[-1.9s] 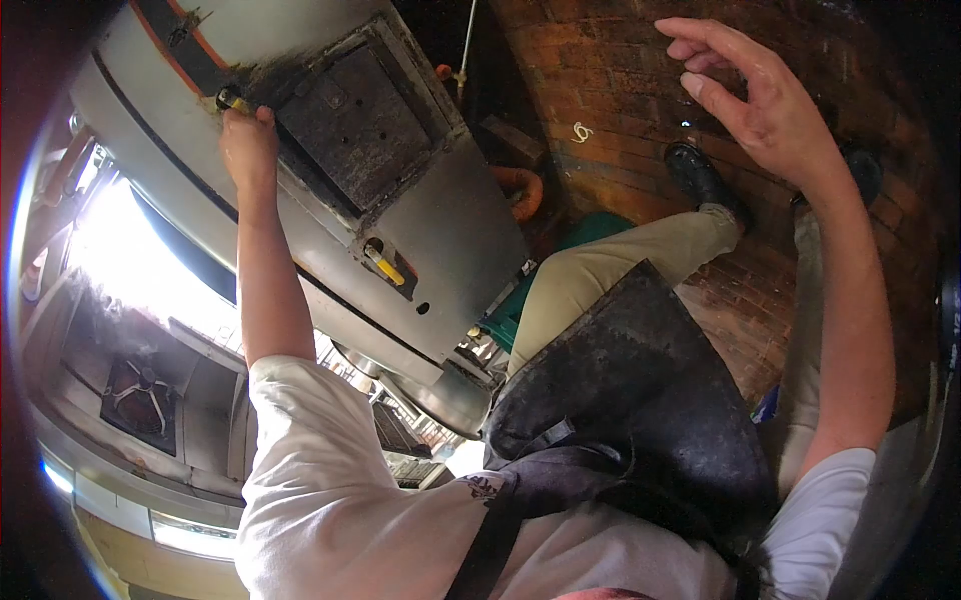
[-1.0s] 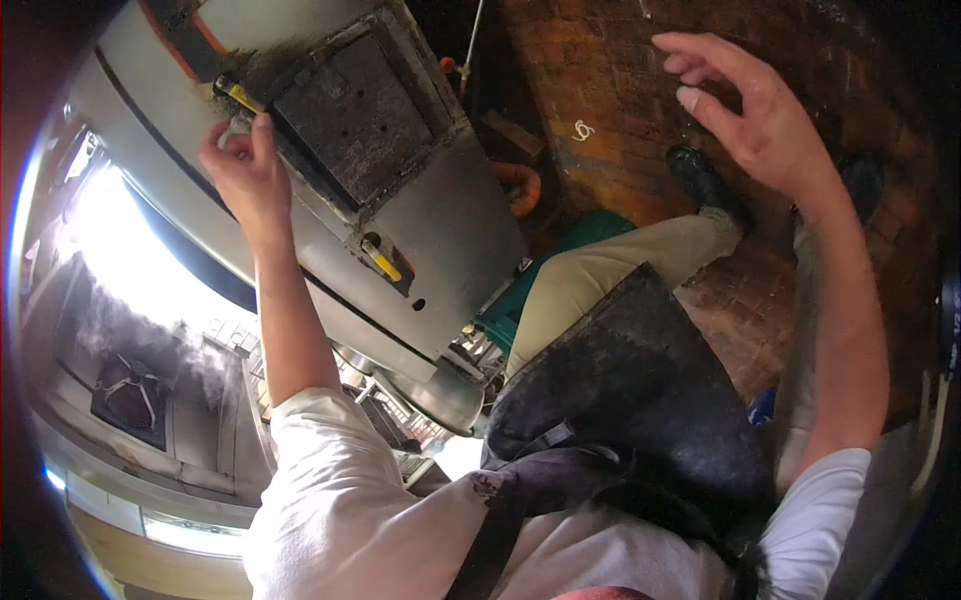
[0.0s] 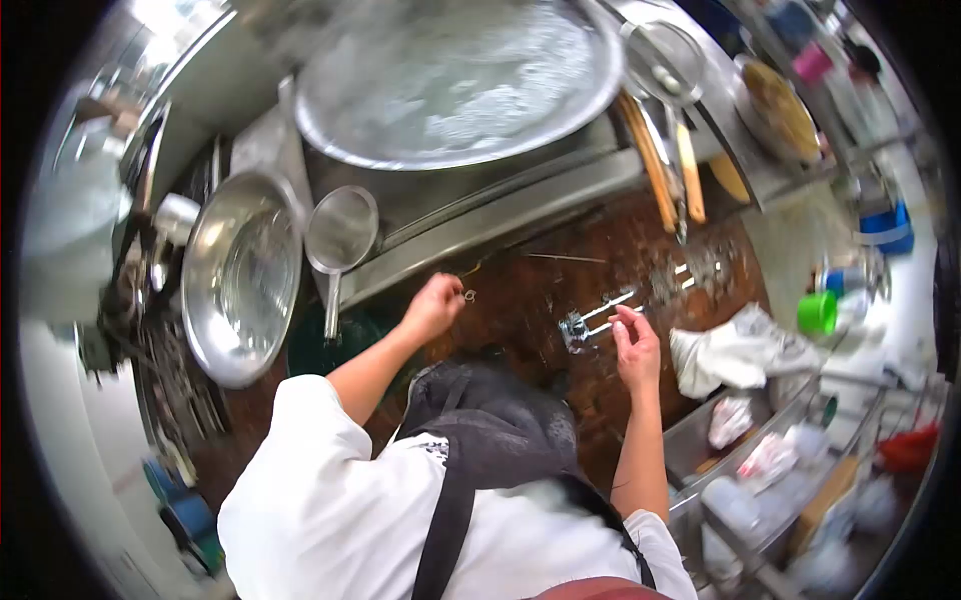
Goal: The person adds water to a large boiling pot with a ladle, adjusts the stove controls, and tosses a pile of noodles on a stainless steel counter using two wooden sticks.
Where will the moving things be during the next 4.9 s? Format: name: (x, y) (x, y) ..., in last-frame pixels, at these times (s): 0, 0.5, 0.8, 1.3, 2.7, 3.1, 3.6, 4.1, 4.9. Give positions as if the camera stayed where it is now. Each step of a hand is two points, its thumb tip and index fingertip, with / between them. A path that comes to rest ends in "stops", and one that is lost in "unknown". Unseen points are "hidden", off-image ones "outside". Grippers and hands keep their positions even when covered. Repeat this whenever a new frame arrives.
long wooden stick: hidden hidden (510, 589) (510, 589) (511, 592) outside outside outside outside
left hand: (458, 300)/(454, 291) (352, 404)/(356, 410) (379, 505)/(378, 505) (404, 575)/(404, 574) outside outside outside outside outside
right hand: (620, 323)/(620, 311) (540, 275)/(533, 267) (413, 326)/(404, 321) (371, 557)/(365, 558) (485, 593)/outside outside outside outside outside

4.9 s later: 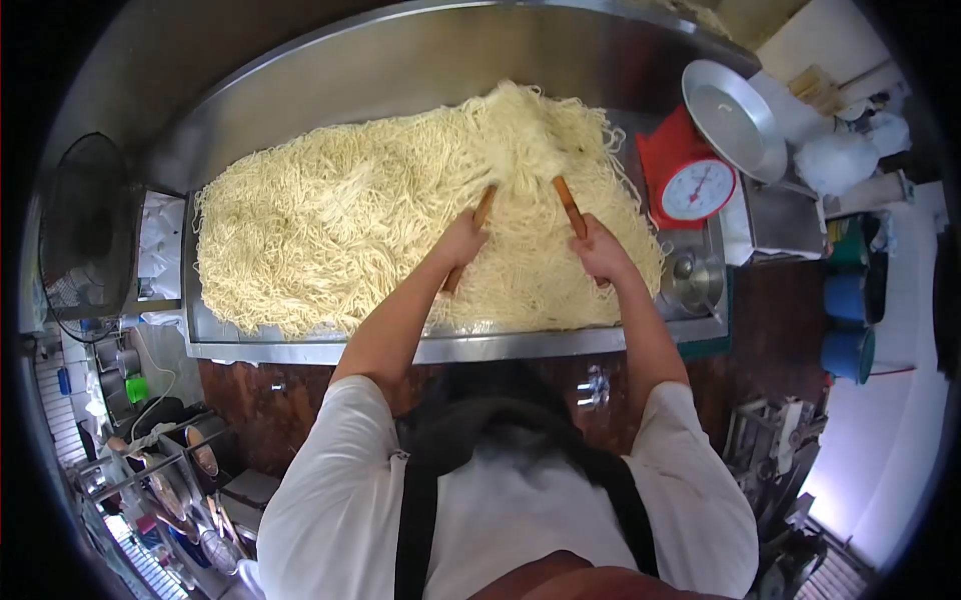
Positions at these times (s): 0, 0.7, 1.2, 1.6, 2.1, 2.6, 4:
long wooden stick: (473, 229) (396, 299) (491, 316) (387, 281) (478, 315) (408, 281) (350, 276)
long wooden stick: (575, 220) (672, 326) (595, 317) (661, 309) (594, 320) (641, 316) (449, 205)
pile of yellow noodles: (425, 222) (435, 219) (435, 218) (443, 216) (421, 216) (406, 215) (414, 218)
left hand: (468, 249)/(462, 237) (359, 350)/(367, 332) (517, 301)/(512, 292) (387, 309)/(388, 295) (493, 322)/(491, 313) (421, 309)/(416, 288) (353, 299)/(344, 286)
right hand: (582, 255)/(585, 244) (695, 399)/(692, 363) (581, 321)/(587, 315) (669, 368)/(675, 339) (585, 333)/(589, 324) (628, 353)/(635, 340) (468, 220)/(473, 209)

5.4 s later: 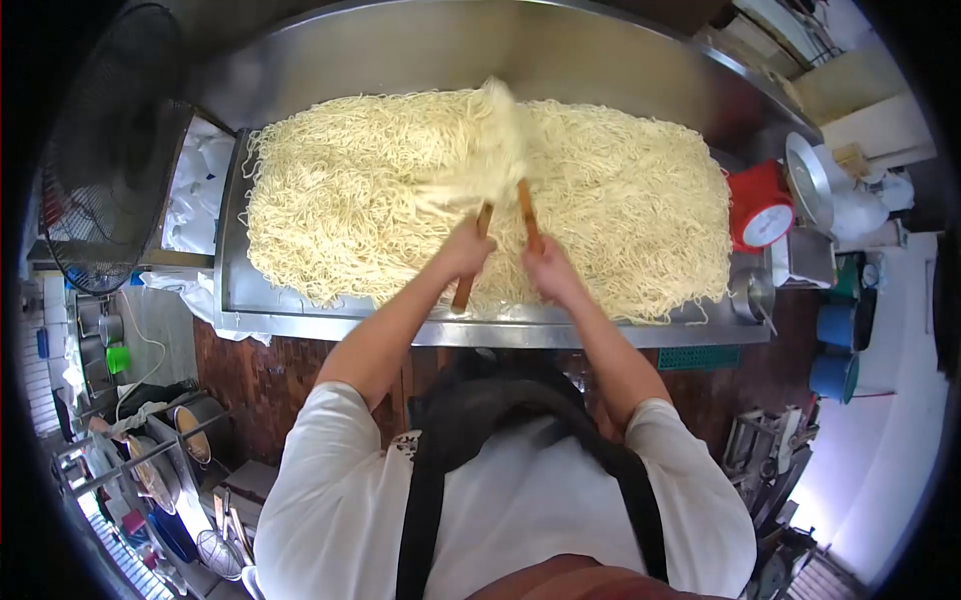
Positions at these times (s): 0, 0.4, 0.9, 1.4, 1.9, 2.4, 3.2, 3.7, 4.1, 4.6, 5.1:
long wooden stick: (476, 244) (374, 292) (460, 310) (383, 337) (457, 338) (388, 384) (332, 242) (318, 224) (233, 273) (284, 272) (238, 317)
long wooden stick: (532, 228) (683, 265) (612, 281) (693, 302) (617, 321) (705, 324) (476, 190) (435, 207) (470, 193) (346, 233) (471, 211)
pile of yellow noodles: (488, 199) (518, 207) (521, 219) (562, 254) (541, 236) (571, 269) (419, 192) (370, 188) (328, 181) (370, 195) (339, 191)
left hand: (489, 243)/(480, 225) (351, 358)/(346, 337) (481, 312)/(472, 301) (385, 398)/(376, 383) (474, 369)/(461, 355) (389, 454)/(377, 431) (328, 264)/(327, 242) (326, 231)/(326, 216) (217, 335)/(220, 315) (291, 263)/(288, 256) (226, 372)/(228, 357)
right hand: (533, 253)/(538, 247) (715, 347)/(715, 319) (604, 298)/(603, 280) (717, 358)/(714, 334) (611, 346)/(607, 323) (732, 372)/(731, 346) (484, 214)/(488, 207) (428, 236)/(438, 218) (530, 283)/(535, 258) (346, 243)/(350, 232) (504, 277)/(498, 246)

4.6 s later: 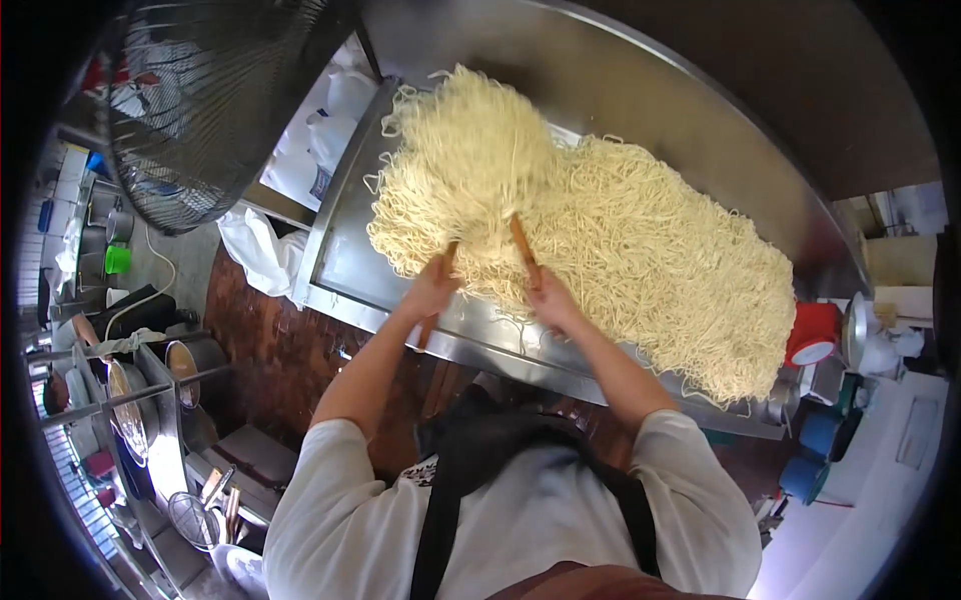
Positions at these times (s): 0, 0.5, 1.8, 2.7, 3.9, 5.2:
long wooden stick: (441, 279) (375, 318) (405, 344) (541, 267) (496, 273) (578, 300)
long wooden stick: (530, 264) (687, 311) (614, 339) (647, 280) (587, 283) (732, 330)
pile of yellow noodles: (578, 240) (594, 248) (610, 248) (602, 245) (597, 240) (621, 258)
left hand: (457, 273)/(449, 261) (346, 386)/(348, 365) (399, 425)/(388, 410) (538, 298)/(536, 275) (514, 274)/(507, 260) (551, 336)/(555, 308)
right hand: (528, 276)/(533, 264) (705, 378)/(701, 348) (643, 384)/(632, 360) (650, 311)/(654, 308) (588, 305)/(592, 296) (745, 374)/(744, 354)

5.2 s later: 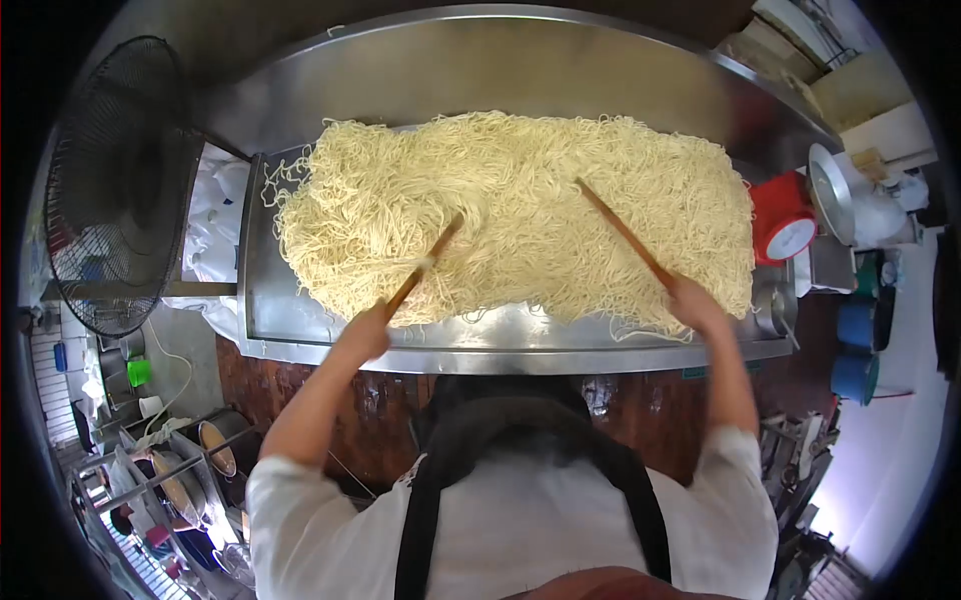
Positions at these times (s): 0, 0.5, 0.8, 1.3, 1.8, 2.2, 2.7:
long wooden stick: (411, 282) (498, 272) (386, 272) (474, 320) (473, 309) (486, 320) (486, 320)
long wooden stick: (638, 247) (560, 255) (663, 251) (622, 338) (632, 387) (608, 345) (608, 345)
pile of yellow noodles: (518, 217) (521, 216) (523, 217) (519, 212) (539, 210) (558, 198) (558, 198)
left hand: (379, 324)/(385, 298) (513, 274)/(504, 263) (374, 344)/(368, 313) (479, 346)/(482, 324) (471, 340)/(465, 318) (596, 389)/(600, 350) (750, 427)/(764, 396)
right hand: (664, 295)/(658, 270) (569, 276)/(572, 271) (699, 339)/(699, 316) (611, 370)/(617, 359) (623, 433)/(631, 420) (658, 424)/(671, 397) (766, 460)/(769, 442)

